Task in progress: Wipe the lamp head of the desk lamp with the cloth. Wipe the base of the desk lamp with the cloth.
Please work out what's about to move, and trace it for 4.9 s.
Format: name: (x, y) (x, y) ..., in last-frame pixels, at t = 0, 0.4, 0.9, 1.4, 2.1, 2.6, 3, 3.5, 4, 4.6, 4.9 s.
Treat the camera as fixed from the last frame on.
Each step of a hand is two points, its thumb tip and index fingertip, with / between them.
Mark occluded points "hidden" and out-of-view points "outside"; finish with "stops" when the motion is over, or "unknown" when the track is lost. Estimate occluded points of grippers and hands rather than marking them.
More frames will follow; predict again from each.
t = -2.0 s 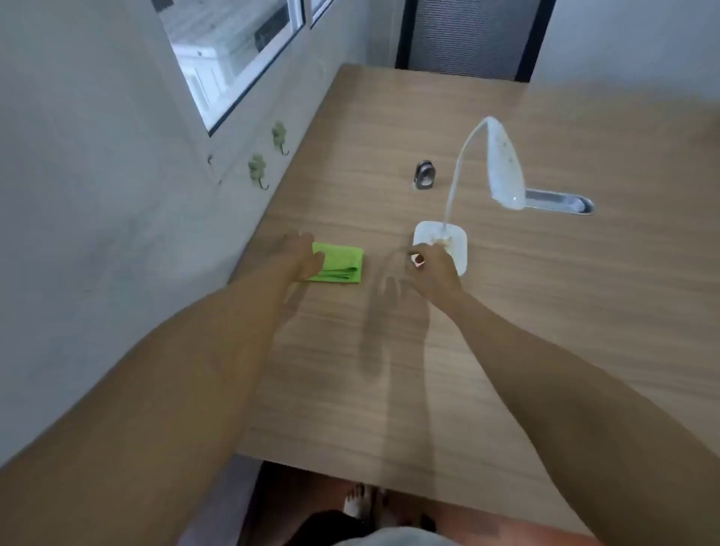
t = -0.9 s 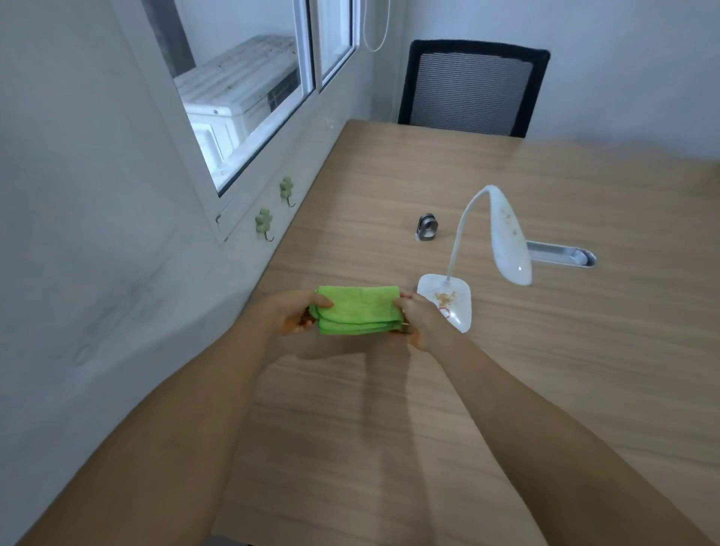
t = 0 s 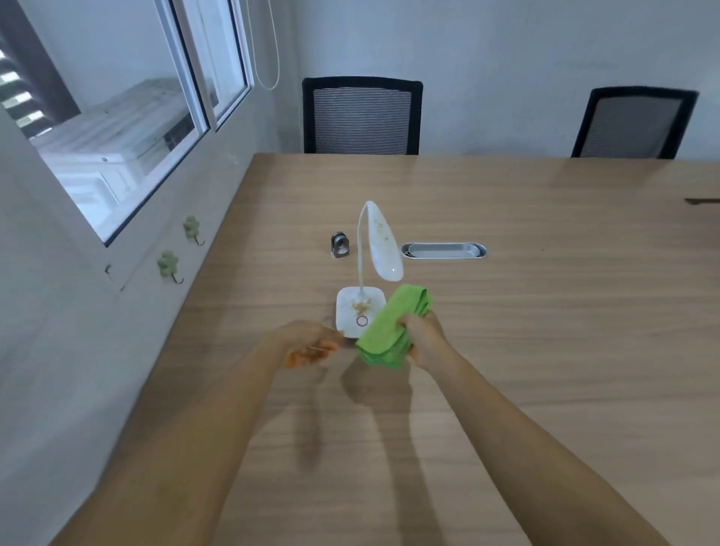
green cloth: (393, 325) (445, 209) (387, 232) (398, 244) (393, 300) (389, 286) (391, 234) (437, 292) (384, 302) (374, 330) (361, 308)
left hand: (344, 334)/(339, 339) (356, 188)/(351, 197) (372, 205)/(377, 204) (370, 200)/(374, 201) (376, 203)/(378, 207) (375, 203)/(379, 208) (378, 203)/(379, 205) (375, 198)/(375, 202) (341, 318)/(335, 287) (342, 328)/(340, 301) (341, 329)/(340, 301)
right hand: (397, 323)/(390, 311) (448, 208)/(437, 189) (427, 239)/(389, 218) (456, 243)/(403, 226) (463, 307)/(401, 281) (450, 307)/(395, 277) (446, 264)/(404, 226) (481, 322)/(449, 283) (409, 318)/(390, 295) (398, 336)/(380, 332) (377, 319)/(361, 304)

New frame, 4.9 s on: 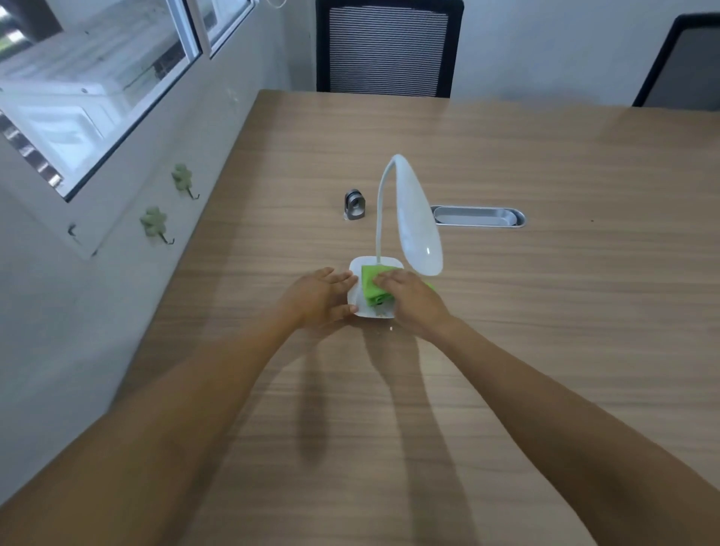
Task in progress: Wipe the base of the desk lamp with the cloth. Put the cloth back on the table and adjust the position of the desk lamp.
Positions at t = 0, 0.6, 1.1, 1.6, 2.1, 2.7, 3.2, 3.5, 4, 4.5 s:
green cloth: (377, 285) (372, 279) (390, 303) (394, 329) (402, 319) (393, 316) (310, 289) (332, 248) (354, 282) (351, 280)
left hand: (353, 307)/(353, 273) (352, 306)/(354, 273) (353, 308)/(353, 272) (353, 309)/(354, 273) (355, 307)/(355, 272) (359, 320)/(359, 296) (311, 271)/(302, 277) (318, 254)/(313, 251) (333, 306)/(346, 300) (341, 306)/(340, 302)
right hand: (395, 299)/(378, 279) (384, 285)/(377, 276) (406, 317)/(391, 307) (417, 336)/(394, 316) (424, 329)/(401, 310) (410, 316)/(403, 303) (410, 313)/(396, 288) (404, 320)/(391, 290) (407, 315)/(391, 290) (406, 313)/(391, 291)

